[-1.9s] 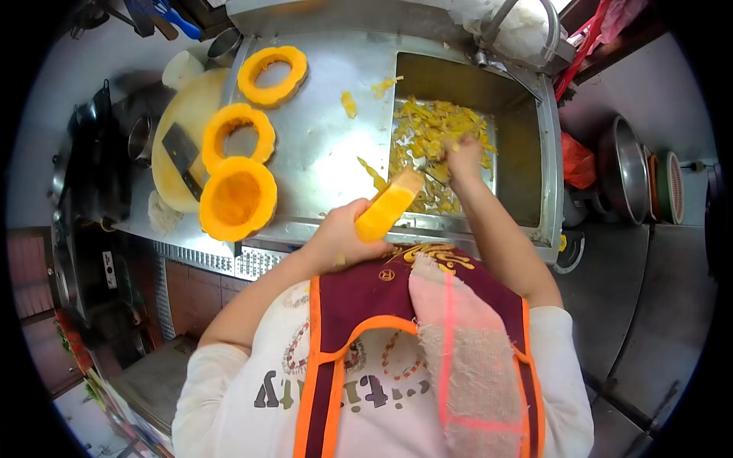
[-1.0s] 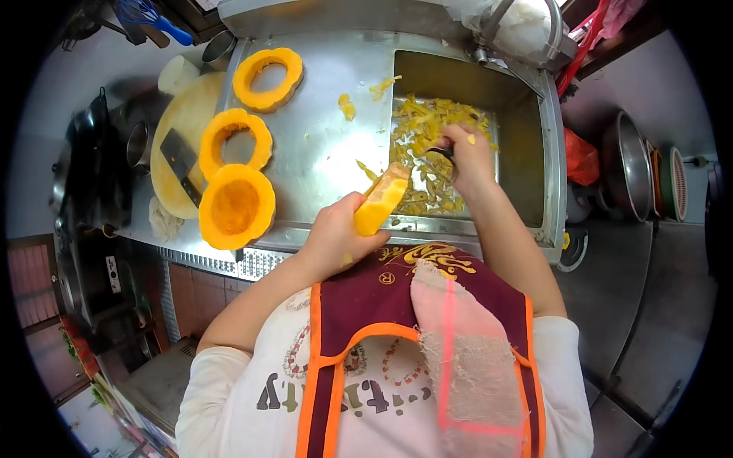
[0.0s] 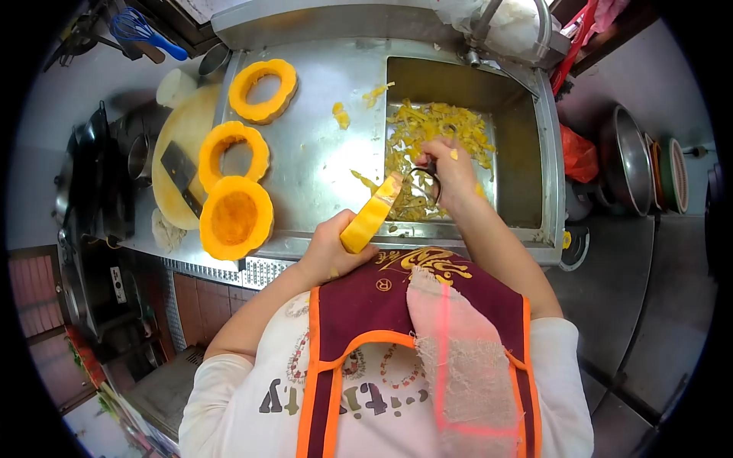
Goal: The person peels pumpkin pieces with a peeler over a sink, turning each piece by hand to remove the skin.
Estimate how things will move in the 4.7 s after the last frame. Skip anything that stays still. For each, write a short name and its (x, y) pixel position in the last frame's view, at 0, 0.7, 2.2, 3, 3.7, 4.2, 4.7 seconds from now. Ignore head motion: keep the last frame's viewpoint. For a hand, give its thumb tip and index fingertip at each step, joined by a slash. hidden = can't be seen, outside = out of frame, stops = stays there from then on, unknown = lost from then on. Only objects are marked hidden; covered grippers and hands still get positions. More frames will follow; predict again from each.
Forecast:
thick orange pumpkin ring: (371, 214) (379, 212) (385, 209) (382, 210) (367, 204) (386, 209) (386, 212)
metal Y-shaped peeler: (429, 171) (431, 150) (406, 181) (410, 168) (382, 183) (426, 164) (426, 173)
left hand: (373, 249)/(362, 228) (375, 244)/(367, 223) (393, 244)/(375, 219) (388, 246)/(373, 220) (372, 233)/(368, 218) (381, 235)/(372, 219) (382, 238)/(373, 223)
right hand: (425, 145)/(428, 140) (431, 134)/(441, 129) (407, 148)/(423, 135) (415, 142)/(417, 142) (377, 153)/(389, 140) (424, 141)/(431, 138) (428, 147)/(437, 140)

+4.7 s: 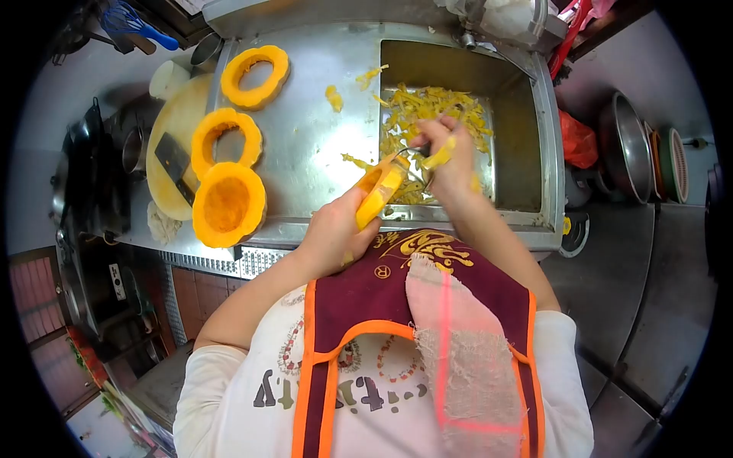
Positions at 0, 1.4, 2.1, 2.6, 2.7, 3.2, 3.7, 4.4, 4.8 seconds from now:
thick orange pumpkin ring: (380, 192) (387, 192) (389, 199) (387, 196) (390, 193) (389, 190) (302, 140) (302, 138) (287, 136)
metal Y-shaped peeler: (421, 152) (414, 159) (445, 169) (456, 153) (449, 148) (471, 140) (429, 134) (401, 125) (363, 110)
left hand: (376, 220)/(367, 205) (387, 216)/(374, 197) (378, 226)/(370, 210) (378, 225)/(369, 210) (380, 225)/(371, 210) (384, 222)/(374, 206) (278, 144)/(286, 145) (259, 147)/(269, 150) (246, 146)/(254, 146)
right hand: (423, 125)/(432, 119) (413, 132)/(430, 126) (443, 145)/(447, 145) (458, 120)/(468, 120) (454, 122)/(467, 118) (472, 114)/(488, 109) (430, 146)/(425, 133) (422, 142)/(408, 109) (367, 105)/(353, 86)

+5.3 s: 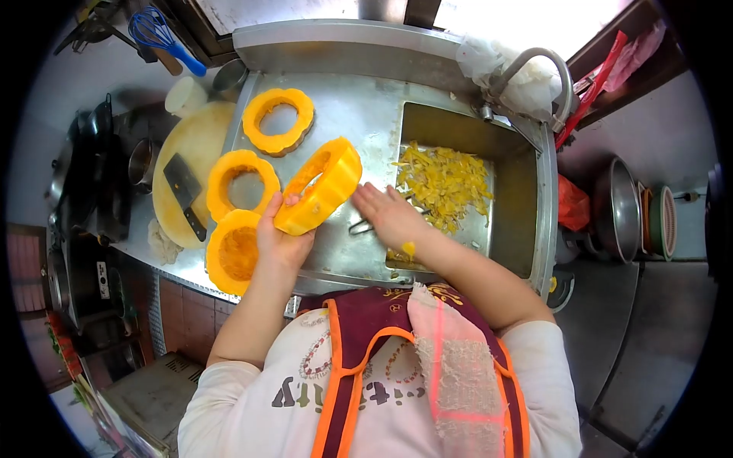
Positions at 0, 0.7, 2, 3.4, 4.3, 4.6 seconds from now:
thick orange pumpkin ring: (320, 185) (343, 195) (339, 211) (416, 184) (400, 197) (340, 177)
metal Y-shaped peeler: (372, 223) (470, 209) hidden (443, 233) (442, 238) (380, 222)
left hand: (275, 193)/(289, 188) (296, 197)/(311, 195) (310, 204)/(321, 202) (358, 220)/(366, 212) (296, 144)/(289, 123) (295, 142)/(287, 132)
right hand: (386, 210)/(364, 190) (473, 220)/(472, 210) (417, 236)/(416, 224) (438, 207)/(437, 205) (438, 198)/(429, 202) (364, 176)/(365, 181)

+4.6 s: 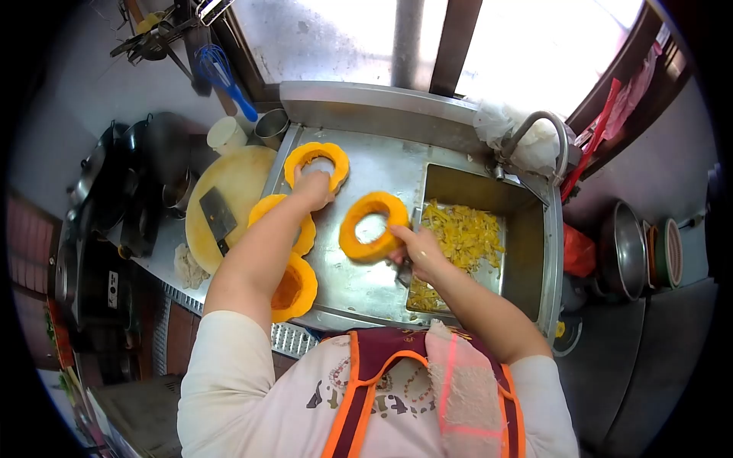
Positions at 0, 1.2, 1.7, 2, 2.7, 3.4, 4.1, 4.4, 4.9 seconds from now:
thick orange pumpkin ring: (373, 227) (351, 191) stops
scalloped orange pumpkin ring: (316, 167) (422, 287) (423, 290) (417, 286) (421, 299) (404, 302) (397, 300) (405, 304) (416, 302)
metal Y-shaped peeler: (404, 268) (436, 267) (433, 274) (466, 271) (437, 273) (456, 290) (453, 274) (427, 268) (459, 281)
left hand: (332, 193)/(325, 184) (417, 312)/(411, 297) (417, 314)/(412, 296) (405, 319)/(400, 303) (409, 321)/(406, 308) (384, 331)/(390, 316) (374, 331)/(382, 318) (382, 329)/(390, 304) (405, 327)/(402, 307)
right hand: (393, 227)/(392, 232) (436, 243)/(446, 231) (444, 245)/(456, 235) (472, 249)/(474, 253) (448, 247)/(455, 238) (460, 261)/(460, 261) (459, 254)/(454, 258) (427, 247)/(432, 241) (462, 257)/(462, 258)

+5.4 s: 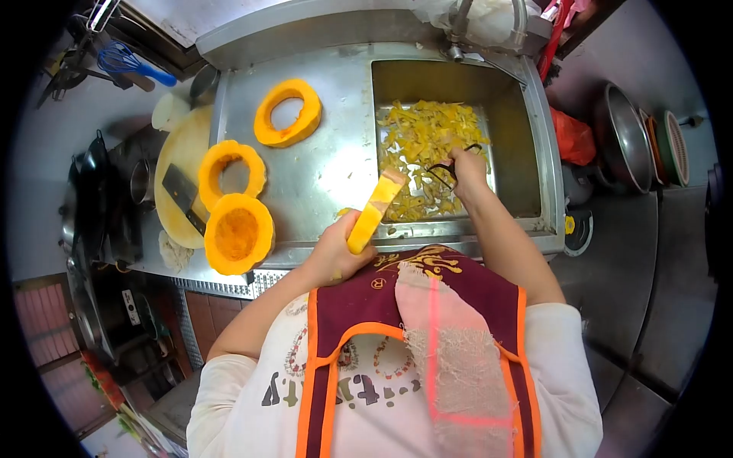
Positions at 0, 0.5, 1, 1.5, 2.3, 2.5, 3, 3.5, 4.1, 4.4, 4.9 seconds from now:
metal Y-shaped peeler: (450, 167) (442, 170) (448, 172) (427, 158) (465, 158) (409, 178) (432, 174) (414, 167) (402, 156) (415, 168) (410, 174)
left hand: (372, 251)/(370, 225) (371, 253)/(369, 226) (370, 245)/(366, 223) (378, 254)/(377, 230) (377, 249)/(375, 228) (380, 249)/(379, 228) (378, 253)/(375, 232) (369, 259)/(367, 237) (383, 240)/(375, 228) (385, 252)/(376, 234) (382, 256)/(379, 234)
right hand: (449, 148)/(450, 148) (441, 153)/(445, 147) (449, 141)/(451, 139) (430, 142)/(443, 134) (465, 141)/(471, 140) (408, 152)/(422, 141) (434, 151)/(447, 145) (408, 139)/(409, 135) (402, 133)/(409, 121) (412, 142)/(416, 137) (410, 143)/(422, 130)

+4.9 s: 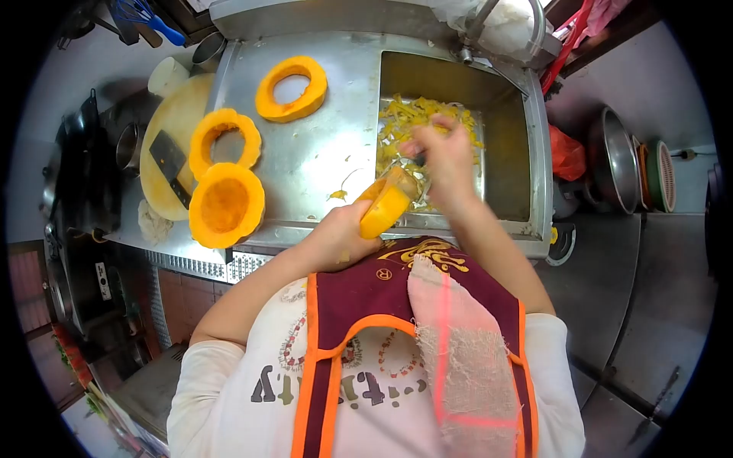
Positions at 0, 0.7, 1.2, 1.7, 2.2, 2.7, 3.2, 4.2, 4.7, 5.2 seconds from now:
scalloped orange pumpkin ring: (386, 204) (390, 203) (380, 199) (371, 197) (380, 204) (376, 198) (378, 203) (382, 201) (373, 199) (389, 197)
metal Y-shaped peeler: (416, 160) (457, 126) (416, 157) (387, 169) (433, 149) (394, 178) (399, 170) (436, 175) (442, 169) (407, 159)
left hand: (379, 239)/(377, 218) (388, 240)/(385, 220) (377, 237)/(373, 214) (375, 232)/(370, 212) (375, 238)/(367, 213) (381, 225)/(375, 201) (379, 233)/(372, 206) (381, 244)/(376, 218) (376, 247)/(373, 218) (390, 243)/(387, 216)
right hand: (421, 129)/(431, 120) (444, 121)/(461, 117) (414, 129)/(421, 128) (381, 139)/(394, 128) (436, 144)/(441, 138) (395, 147)/(408, 131) (401, 139)/(401, 136) (432, 151)/(432, 154) (439, 145)/(437, 145) (411, 133)/(426, 126)

